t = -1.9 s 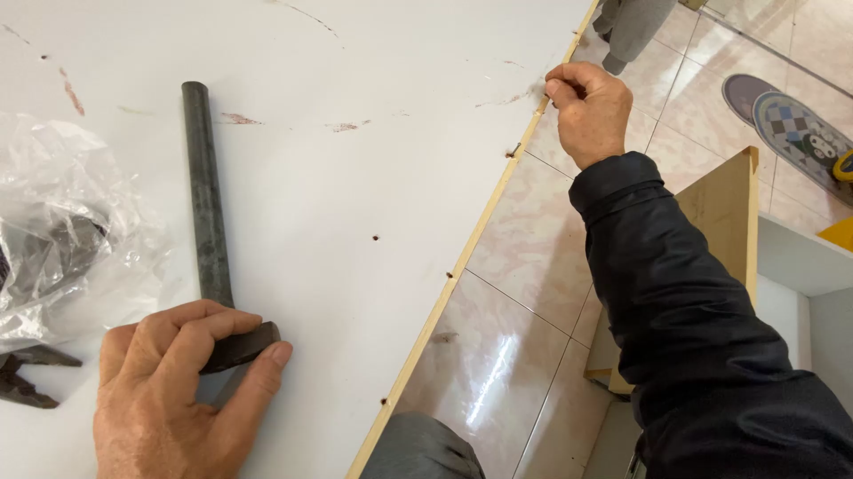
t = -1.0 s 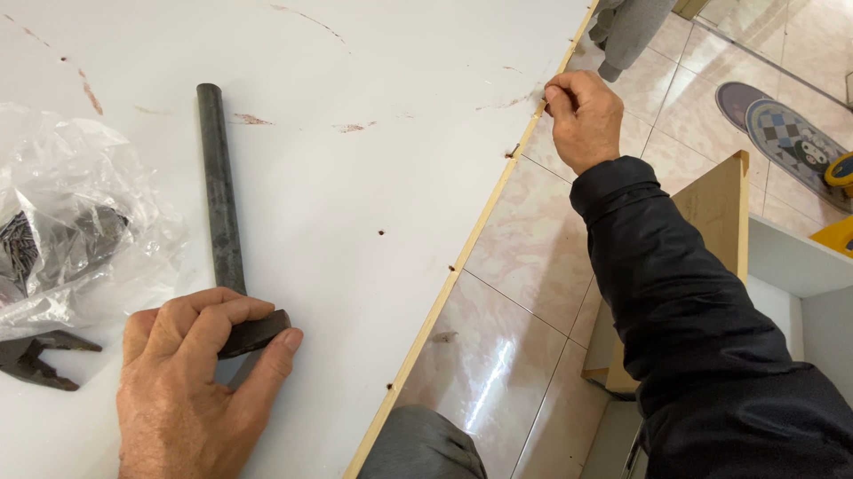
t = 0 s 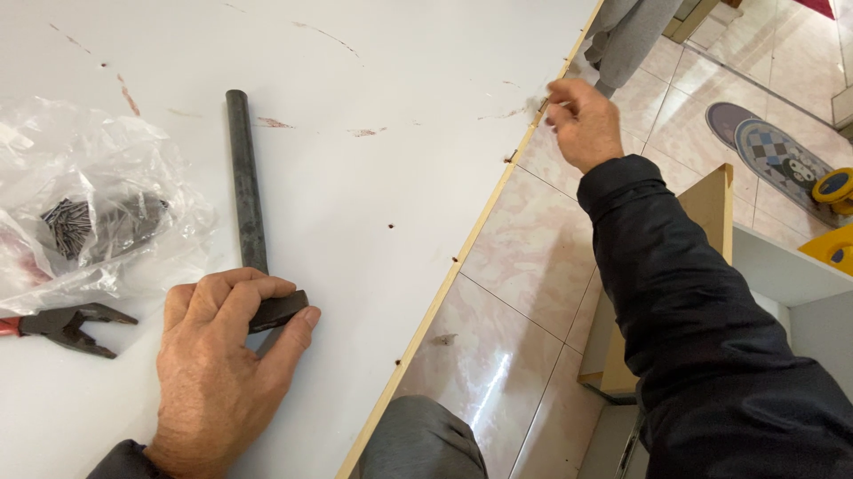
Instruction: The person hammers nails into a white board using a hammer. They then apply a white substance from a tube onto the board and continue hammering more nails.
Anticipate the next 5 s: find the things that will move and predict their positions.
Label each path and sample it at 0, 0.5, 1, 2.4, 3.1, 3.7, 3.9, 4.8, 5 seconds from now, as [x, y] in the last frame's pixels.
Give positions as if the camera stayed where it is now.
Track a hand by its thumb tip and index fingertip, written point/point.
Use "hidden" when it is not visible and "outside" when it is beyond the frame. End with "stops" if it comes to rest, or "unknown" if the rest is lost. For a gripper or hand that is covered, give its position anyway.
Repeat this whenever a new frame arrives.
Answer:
hammer with dark handle: [253, 249] [248, 254] [263, 260] [618, 96] [597, 129] [605, 117] [602, 115] [612, 111] [610, 111]
left hand: [309, 316]/[289, 290] [322, 315]/[276, 283] [307, 326]/[290, 304] [465, 144]/[458, 129] stops
right hand: [554, 109]/[547, 90] [417, 149]/[404, 123] [261, 224]/[265, 225] [629, 126]/[625, 85] [595, 153]/[604, 116] [611, 142]/[614, 106] [606, 141]/[612, 108] [611, 148]/[624, 109] [609, 143]/[626, 107]

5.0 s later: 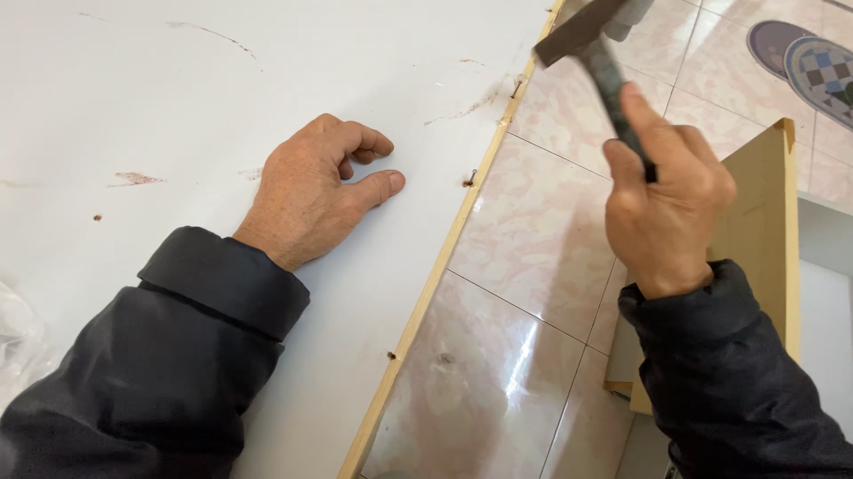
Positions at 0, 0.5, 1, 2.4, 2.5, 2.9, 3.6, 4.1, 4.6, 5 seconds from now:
hammer with dark handle: [614, 96] [633, 100] [634, 77] [598, 103] [611, 88] [598, 88] [622, 69] [615, 77] [605, 84] [585, 101]
left hand: [394, 177]/[387, 156] [394, 178]/[388, 156] [411, 145]/[414, 142] [515, 93]/[521, 102] [511, 92]/[521, 99] [509, 95]/[520, 99] [491, 102]/[497, 79] [450, 95]/[486, 68] stops
right hand: [617, 142]/[638, 89] [635, 136]/[646, 78] [639, 115]/[636, 55] [613, 137]/[612, 99] [630, 126]/[633, 84] [619, 125]/[616, 85] [637, 110]/[642, 54] [633, 119]/[634, 65] [625, 124]/[620, 73] [614, 133]/[601, 91]

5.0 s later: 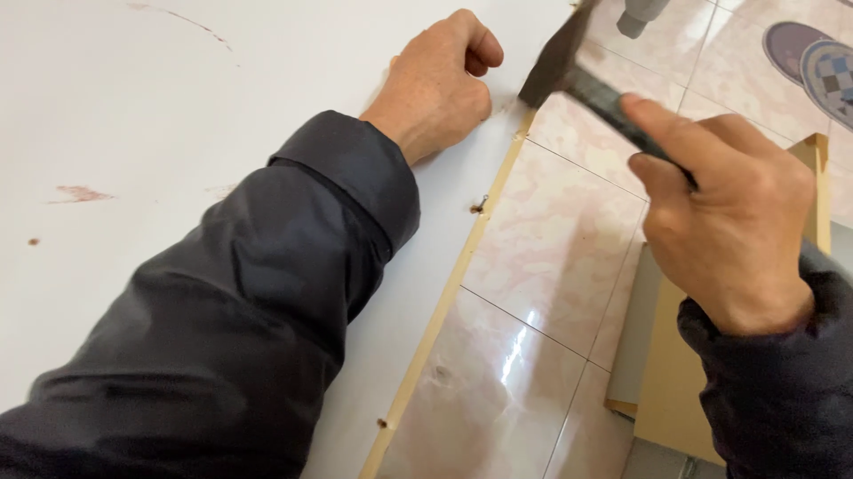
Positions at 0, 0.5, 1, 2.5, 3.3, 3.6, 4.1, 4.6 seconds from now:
hammer with dark handle: [617, 114] [644, 190] [619, 200] [632, 230] [565, 243] [577, 235] [625, 281] [426, 350]
left hand: [458, 102]/[495, 66] [433, 207]/[415, 153] [430, 217]/[406, 162] [434, 212]/[410, 162] [432, 213]/[407, 167] [432, 213]/[406, 169] [391, 203]/[398, 193] outside
right hand: [650, 154]/[639, 104] [657, 239]/[664, 195] [659, 264]/[646, 181] [646, 281]/[663, 222] [612, 285]/[591, 234] [616, 278]/[592, 222] [636, 341]/[638, 259] [441, 397]/[428, 329]

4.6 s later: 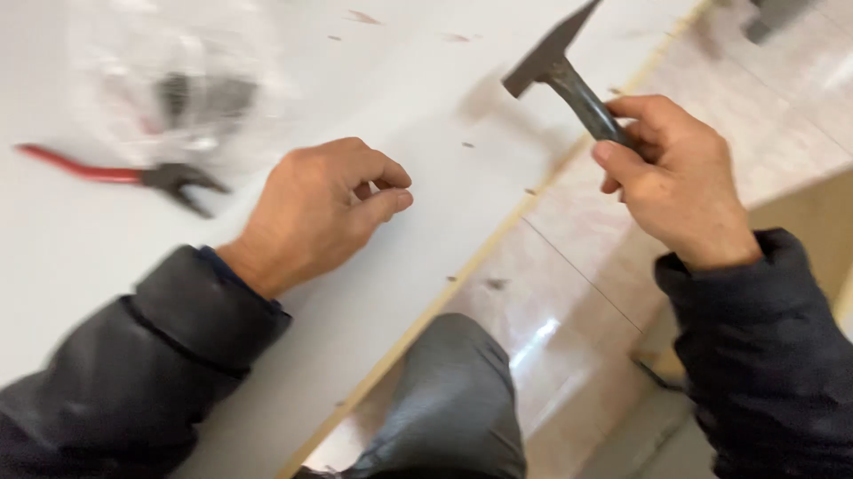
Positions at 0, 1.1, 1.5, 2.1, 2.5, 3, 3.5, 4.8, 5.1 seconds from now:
hammer with dark handle: [600, 122] [572, 123] [591, 177] [582, 188] [606, 192] [600, 207] [616, 221] [646, 230] [659, 205]
small metal nail: hidden hidden hidden hidden [162, 55] [198, 79] hidden [542, 181] [542, 180]
left hand: [401, 195]/[400, 193] [191, 125]/[201, 128] [154, 113]/[162, 108] [167, 109]/[168, 98] [156, 74]/[161, 42] [189, 90]/[190, 81] [440, 155]/[444, 150] [536, 179]/[543, 185] [536, 180]/[539, 185]
right hand: [600, 151]/[603, 112] [580, 152]/[579, 117] [594, 206]/[595, 171] [585, 221]/[588, 188] [608, 228]/[610, 194] [600, 241]/[606, 207] [614, 256]/[613, 223] [640, 265]/[660, 223] [669, 235]/[683, 195]

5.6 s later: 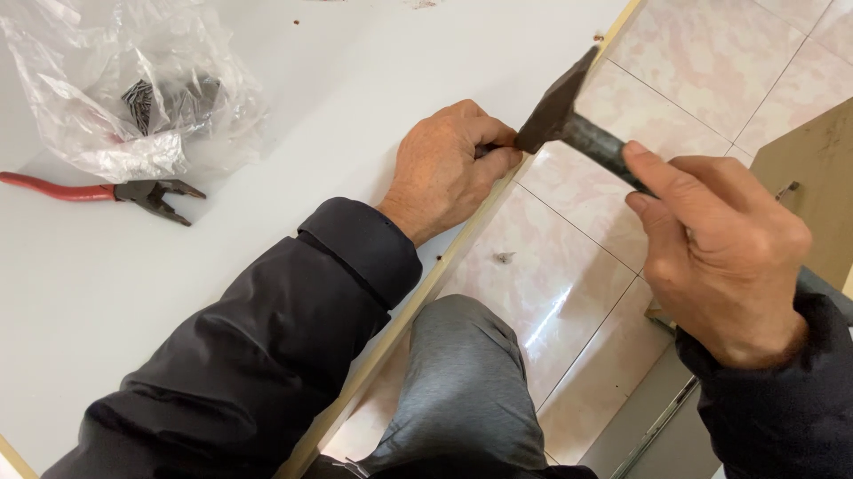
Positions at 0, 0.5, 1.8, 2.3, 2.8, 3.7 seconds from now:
hammer with dark handle: [616, 157] [614, 159] [617, 132] [667, 85] [647, 107] [665, 120]
left hand: [516, 149]/[520, 154] [517, 147]/[520, 152] [497, 189]/[476, 161] [497, 190]/[477, 170] [499, 191]/[475, 170] [492, 201]/[475, 175]
right hand: [643, 183]/[638, 153] [639, 189]/[636, 155] [644, 159]/[638, 114] [677, 125]/[677, 67] [672, 145]/[660, 89] [670, 158]/[681, 104]

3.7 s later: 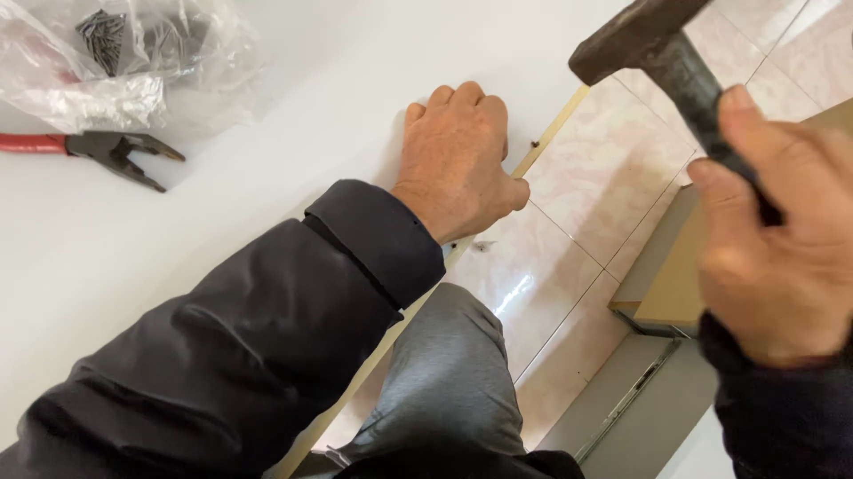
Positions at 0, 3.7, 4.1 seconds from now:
hammer with dark handle: [710, 120] [623, 158] [622, 164]
small metal nail: hidden [136, 140] [425, 270]
left hand: [508, 189]/[493, 161] [152, 156]/[140, 134] [421, 258]/[429, 249]
right hand: [708, 159]/[732, 105] [626, 195]/[634, 149] [629, 195]/[633, 147]

